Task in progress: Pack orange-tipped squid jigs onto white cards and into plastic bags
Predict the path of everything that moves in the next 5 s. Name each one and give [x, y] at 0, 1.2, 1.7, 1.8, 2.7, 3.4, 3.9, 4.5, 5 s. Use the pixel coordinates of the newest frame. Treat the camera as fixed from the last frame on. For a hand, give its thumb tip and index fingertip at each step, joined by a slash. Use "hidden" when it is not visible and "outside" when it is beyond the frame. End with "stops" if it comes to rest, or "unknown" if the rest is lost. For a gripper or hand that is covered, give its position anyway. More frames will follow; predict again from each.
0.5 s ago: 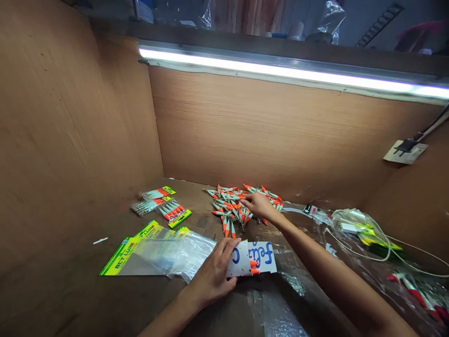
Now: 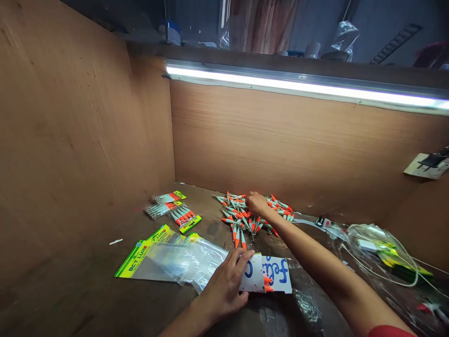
white card with blue lettering: [265, 274] [256, 267] [261, 261] [262, 262] [266, 266] [262, 260] [264, 263] [258, 266] [264, 264]
orange-tipped squid jig: [265, 288] hidden [263, 274] [264, 275] [268, 279] [264, 272] [267, 275] [268, 280] [266, 276]
orange-tipped squid jig: [265, 281] hidden [262, 267] [263, 268] [266, 272] [263, 265] [266, 267] [268, 272] [264, 270]
orange-tipped squid jig: hidden hidden hidden hidden [286, 201] [285, 226] [291, 241] [266, 257] [262, 256]
left hand: [241, 292]/[256, 253] [246, 281]/[257, 247] [241, 277]/[254, 244] [240, 280]/[254, 245] [243, 281]/[258, 248] [244, 276]/[250, 241] [247, 277]/[253, 243] [247, 281]/[256, 245] [244, 279]/[254, 244]
right hand: [245, 204]/[246, 200] [265, 266]/[265, 265] [289, 201]/[290, 199] [289, 205]/[291, 201] [288, 201]/[287, 198] [297, 228]/[294, 227] [308, 245]/[301, 247] [270, 258]/[267, 259] [271, 207]/[273, 209]

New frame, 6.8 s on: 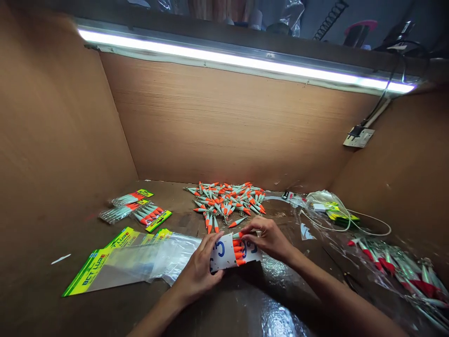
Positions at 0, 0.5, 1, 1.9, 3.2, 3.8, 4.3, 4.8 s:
white card with blue lettering: [234, 251] [228, 267] [244, 265] [268, 263] [265, 290] [259, 287] [258, 290] [260, 291]
clear plastic bag with yellow header: hidden hidden [122, 267] [195, 263] [210, 266] [210, 263] [214, 269] [216, 282]
orange-tipped squid jig: [238, 262] hidden hidden [264, 250] [259, 271] [251, 267] [248, 269] hidden
orange-tipped squid jig: [236, 256] hidden hidden [262, 254] [259, 279] [251, 274] [247, 276] hidden
orange-tipped squid jig: [236, 249] hidden hidden [261, 258] [259, 287] [250, 282] [246, 284] hidden
orange-tipped squid jig: [235, 243] hidden hidden [259, 262] [258, 295] [249, 290] [245, 292] hidden
orange-tipped squid jig: [236, 236] hidden hidden [258, 267] [257, 303] [248, 298] [245, 300] hidden
left hand: [218, 268]/[227, 234] [227, 283]/[230, 241] [141, 253]/[141, 246] [212, 233]/[210, 240] [231, 300]/[234, 274] [240, 319]/[237, 280] [241, 290]/[241, 296] [253, 329]/[264, 295]
right hand: [243, 237]/[242, 235] [237, 282]/[224, 240] unknown

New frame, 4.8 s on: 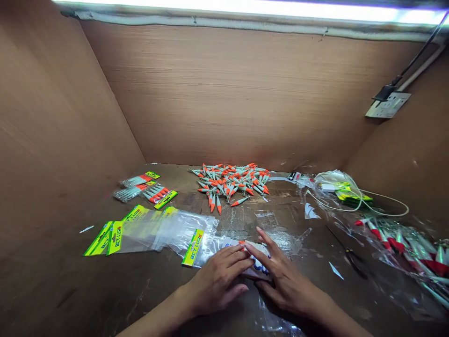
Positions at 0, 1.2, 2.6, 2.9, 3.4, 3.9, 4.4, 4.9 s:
white card with blue lettering: [255, 261] [249, 255] [261, 256] [266, 258] [223, 187] [220, 201] [184, 187] [211, 240]
clear plastic bag with yellow header: [214, 253] [216, 251] [220, 245] [223, 243] [218, 193] [216, 203] [199, 206] [219, 274]
orange-tipped squid jig: hidden [244, 241] hidden hidden hidden hidden hidden [231, 272]
orange-tipped squid jig: hidden [244, 246] hidden hidden hidden hidden hidden [225, 276]
orange-tipped squid jig: hidden [243, 253] hidden hidden hidden hidden hidden [220, 279]
orange-tipped squid jig: hidden [242, 258] hidden hidden hidden hidden hidden [213, 279]
orange-tipped squid jig: hidden [240, 265] hidden hidden hidden hidden hidden [208, 275]
left hand: [246, 291]/[258, 265] [234, 267]/[237, 240] [259, 283]/[262, 235] [266, 284]/[270, 237] [237, 212]/[233, 178] [222, 211]/[217, 180] [204, 200]/[199, 174] [202, 228]/[231, 222]
right hand: [266, 279]/[250, 244] [265, 276]/[256, 240] [264, 276]/[263, 232] [262, 278]/[268, 230] [280, 254]/[292, 219] [275, 253]/[282, 220] [272, 252]/[276, 222] [228, 224]/[227, 189]

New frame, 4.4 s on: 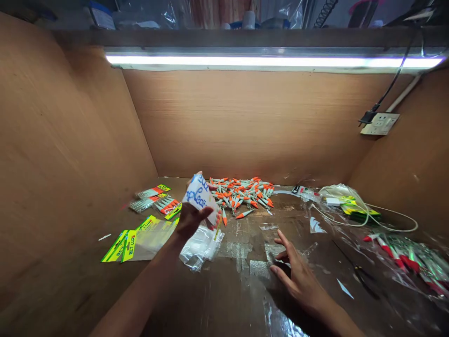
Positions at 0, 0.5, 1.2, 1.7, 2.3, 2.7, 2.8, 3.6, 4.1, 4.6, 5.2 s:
white card with blue lettering: [200, 197] [221, 243] [258, 232] [271, 218] stops
clear plastic bag with yellow header: [209, 215] [226, 281] [221, 274] [224, 273] [227, 262] [233, 240] [232, 239] [231, 245] [230, 243] [228, 245] [229, 241]
orange-tipped squid jig: hidden [236, 279] [230, 267] [234, 269] [237, 260] [241, 238] [241, 237] [240, 242] hidden hidden hidden
orange-tipped squid jig: hidden [231, 283] [226, 270] [230, 272] [232, 261] [237, 237] [237, 235] [236, 241] hidden hidden hidden
orange-tipped squid jig: hidden [226, 285] [221, 273] [224, 274] [227, 261] [233, 236] [233, 235] [231, 241] hidden hidden hidden
orange-tipped squid jig: hidden [220, 285] [216, 274] [219, 274] [222, 261] [229, 235] [229, 233] [227, 240] hidden hidden hidden
orange-tipped squid jig: hidden [215, 281] [211, 265] [214, 265] [218, 255] [227, 230] [227, 229] [224, 233] hidden hidden hidden
left hand: [214, 209]/[210, 187] [211, 236]/[237, 232] [201, 211]/[229, 208] [205, 211]/[231, 209] [211, 212]/[232, 214] [234, 231]/[233, 228] [233, 229]/[231, 227] [232, 228]/[230, 232] [232, 227]/[231, 226] [232, 229]/[228, 232] [233, 230]/[230, 231]
right hand: [277, 265]/[280, 234] [234, 232]/[233, 200] [261, 203]/[262, 196] [224, 245]/[222, 245] [229, 234]/[230, 237] [240, 215]/[240, 218] [239, 214]/[238, 216] [236, 217]/[230, 211] [236, 217]/[228, 211] [233, 219]/[225, 210] [236, 216]/[226, 206]

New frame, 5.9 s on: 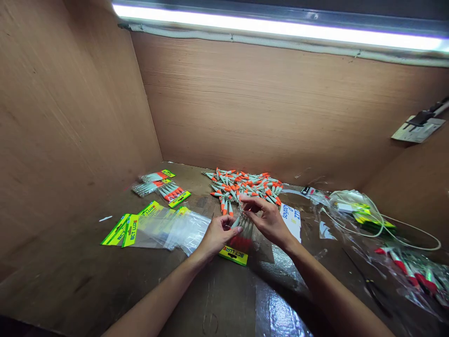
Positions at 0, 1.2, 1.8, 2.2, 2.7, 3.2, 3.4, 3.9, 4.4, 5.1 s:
clear plastic bag with yellow header: [239, 239] [243, 242] [243, 240] [242, 245] [240, 255] [242, 262] [241, 262] [243, 269] [245, 249] [252, 262]
orange-tipped squid jig: hidden [254, 242] [254, 239] [252, 245] [249, 253] [250, 258] [250, 258] [252, 265] [255, 246] [262, 260]
orange-tipped squid jig: hidden [249, 241] [249, 238] [247, 244] [245, 253] [246, 259] [245, 259] [247, 266] [250, 247] [256, 260]
orange-tipped squid jig: hidden [244, 240] [244, 237] [243, 243] [240, 253] [242, 260] [241, 260] [243, 266] [245, 247] [251, 258]
orange-tipped squid jig: hidden [239, 238] [239, 236] [238, 241] [235, 253] [237, 260] [236, 260] [239, 266] [239, 247] [247, 258]
orange-tipped squid jig: hidden [235, 234] [235, 233] [233, 239] [231, 252] [233, 260] [232, 260] [235, 265] [233, 245] [241, 257]
left hand: [245, 228]/[241, 226] [246, 231]/[243, 230] [244, 231]/[239, 231] [241, 220]/[243, 216] [237, 220]/[240, 215] [238, 224]/[240, 232] [237, 223]/[241, 231] [243, 230]/[246, 232] [232, 213]/[238, 212] [247, 229]/[244, 237]
right hand: [248, 211]/[240, 202] [255, 210]/[242, 215] [249, 213]/[246, 194] [247, 218]/[242, 201] [239, 219]/[234, 217] [242, 220]/[238, 223] [242, 222]/[233, 216] [245, 219]/[242, 220] [370, 195]/[363, 190] [258, 230]/[257, 233]

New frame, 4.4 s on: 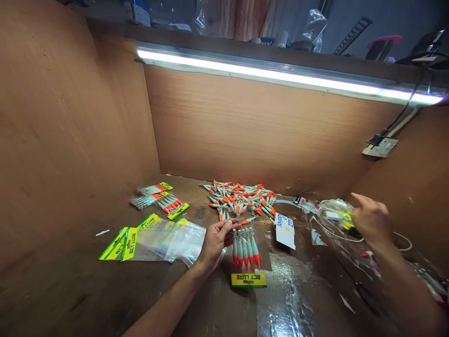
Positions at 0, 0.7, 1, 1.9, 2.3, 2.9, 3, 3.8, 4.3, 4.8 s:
clear plastic bag with yellow header: [246, 255] [252, 268] [251, 272] [248, 283] [249, 283] [244, 268] [243, 267] [236, 246] [237, 247] [242, 258]
orange-tipped squid jig: [255, 252] [262, 266] [260, 267] [258, 279] [259, 279] [255, 264] [253, 264] [244, 239] [245, 237] [253, 254]
orange-tipped squid jig: [250, 253] [257, 266] [255, 267] [253, 279] [254, 280] [250, 262] [249, 262] [239, 240] [241, 240] [248, 254]
orange-tipped squid jig: [246, 253] [252, 264] [250, 267] [248, 280] [249, 280] [246, 260] [245, 260] [235, 242] [237, 243] [242, 254]
orange-tipped squid jig: [241, 253] [248, 264] [246, 267] [243, 280] [244, 280] [241, 258] [240, 258] [230, 243] [232, 244] [237, 254]
orange-tipped squid jig: [235, 252] [243, 263] [241, 266] [237, 278] [239, 280] [237, 256] [236, 255] [226, 242] [227, 243] [233, 254]
left hand: [234, 220]/[238, 220] [247, 235]/[245, 245] [245, 236]/[243, 245] [245, 270]/[248, 238] [248, 282]/[244, 229] [254, 271]/[249, 243] [253, 269]/[250, 250] [242, 240]/[239, 237] [245, 244]/[242, 241] [248, 262]/[245, 260]
right hand: [350, 202]/[344, 198] [257, 236]/[256, 241] [255, 236]/[254, 243] [254, 252]/[249, 250] [255, 252]/[251, 251] [259, 240]/[256, 239] [259, 239]/[257, 239] [247, 251]/[240, 263] [246, 255]/[247, 267] [270, 228]/[265, 227]

